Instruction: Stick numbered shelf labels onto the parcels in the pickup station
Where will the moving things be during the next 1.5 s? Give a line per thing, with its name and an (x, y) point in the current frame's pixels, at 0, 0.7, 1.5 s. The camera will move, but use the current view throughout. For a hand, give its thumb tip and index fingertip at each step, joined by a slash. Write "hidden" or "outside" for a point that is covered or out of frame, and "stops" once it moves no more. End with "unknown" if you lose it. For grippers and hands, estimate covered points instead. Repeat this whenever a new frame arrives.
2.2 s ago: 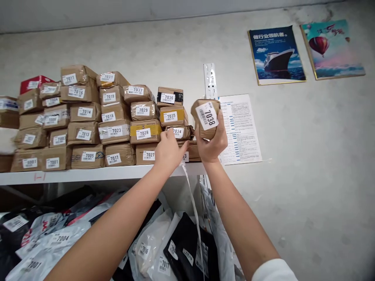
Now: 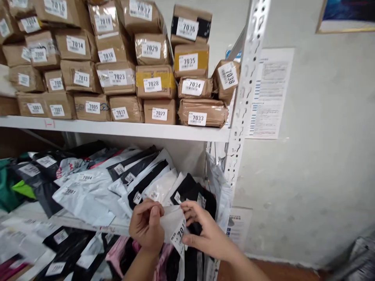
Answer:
strip of white numbered labels: (175, 226) (185, 257) outside
left hand: (153, 208)/(155, 210) (184, 256)/(186, 255) (125, 278)/(123, 273)
right hand: (182, 248)/(180, 210) (189, 248)/(192, 256) outside

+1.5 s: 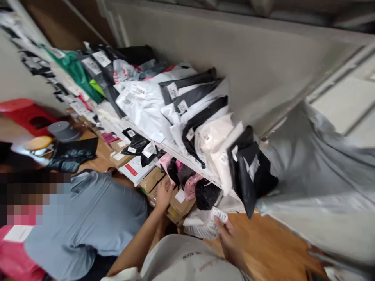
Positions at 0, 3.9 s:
strip of white numbered labels: (217, 219) (167, 196)
left hand: (173, 184)/(171, 180) (175, 164)/(178, 159)
right hand: (216, 220)/(213, 216) (171, 190)/(170, 193)

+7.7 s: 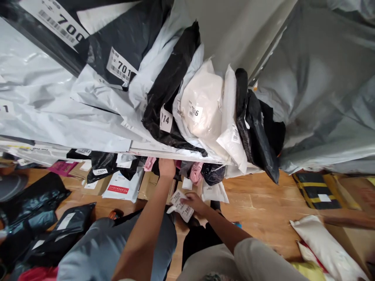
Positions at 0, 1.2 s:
strip of white numbered labels: (182, 206) (196, 180)
right hand: (183, 197)/(185, 198) (196, 170)/(195, 170)

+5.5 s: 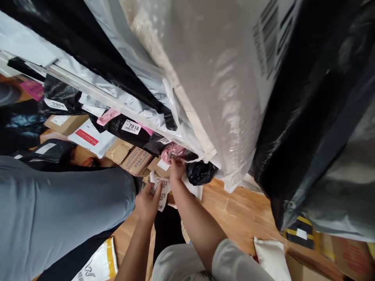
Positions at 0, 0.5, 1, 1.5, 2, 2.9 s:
strip of white numbered labels: (160, 191) (195, 197) (205, 205) (211, 217) (199, 247) (201, 254)
white number label 7025: hidden hidden hidden (211, 190) (207, 185) (200, 176)
left hand: (161, 183)/(158, 189) (192, 195)/(192, 198) (207, 192)/(204, 196) (217, 225)/(206, 224) (200, 243)/(187, 247) (198, 252)/(197, 251)

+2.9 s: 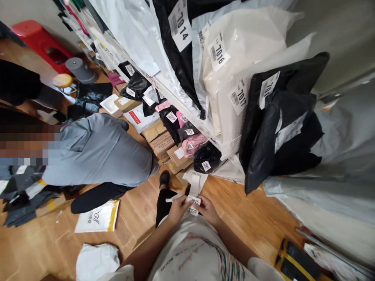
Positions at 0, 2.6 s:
strip of white numbered labels: (193, 205) (139, 222)
left hand: (193, 202)/(191, 204) (138, 214)/(146, 218)
right hand: (194, 205)/(194, 200) (144, 218)/(143, 220)

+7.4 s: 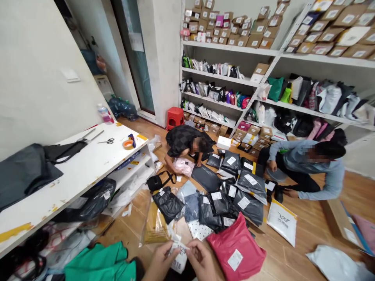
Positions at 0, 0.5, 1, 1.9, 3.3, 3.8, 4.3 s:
strip of white numbered labels: (178, 256) (183, 222) (186, 198) (128, 145) (171, 92) (174, 91) (180, 89)

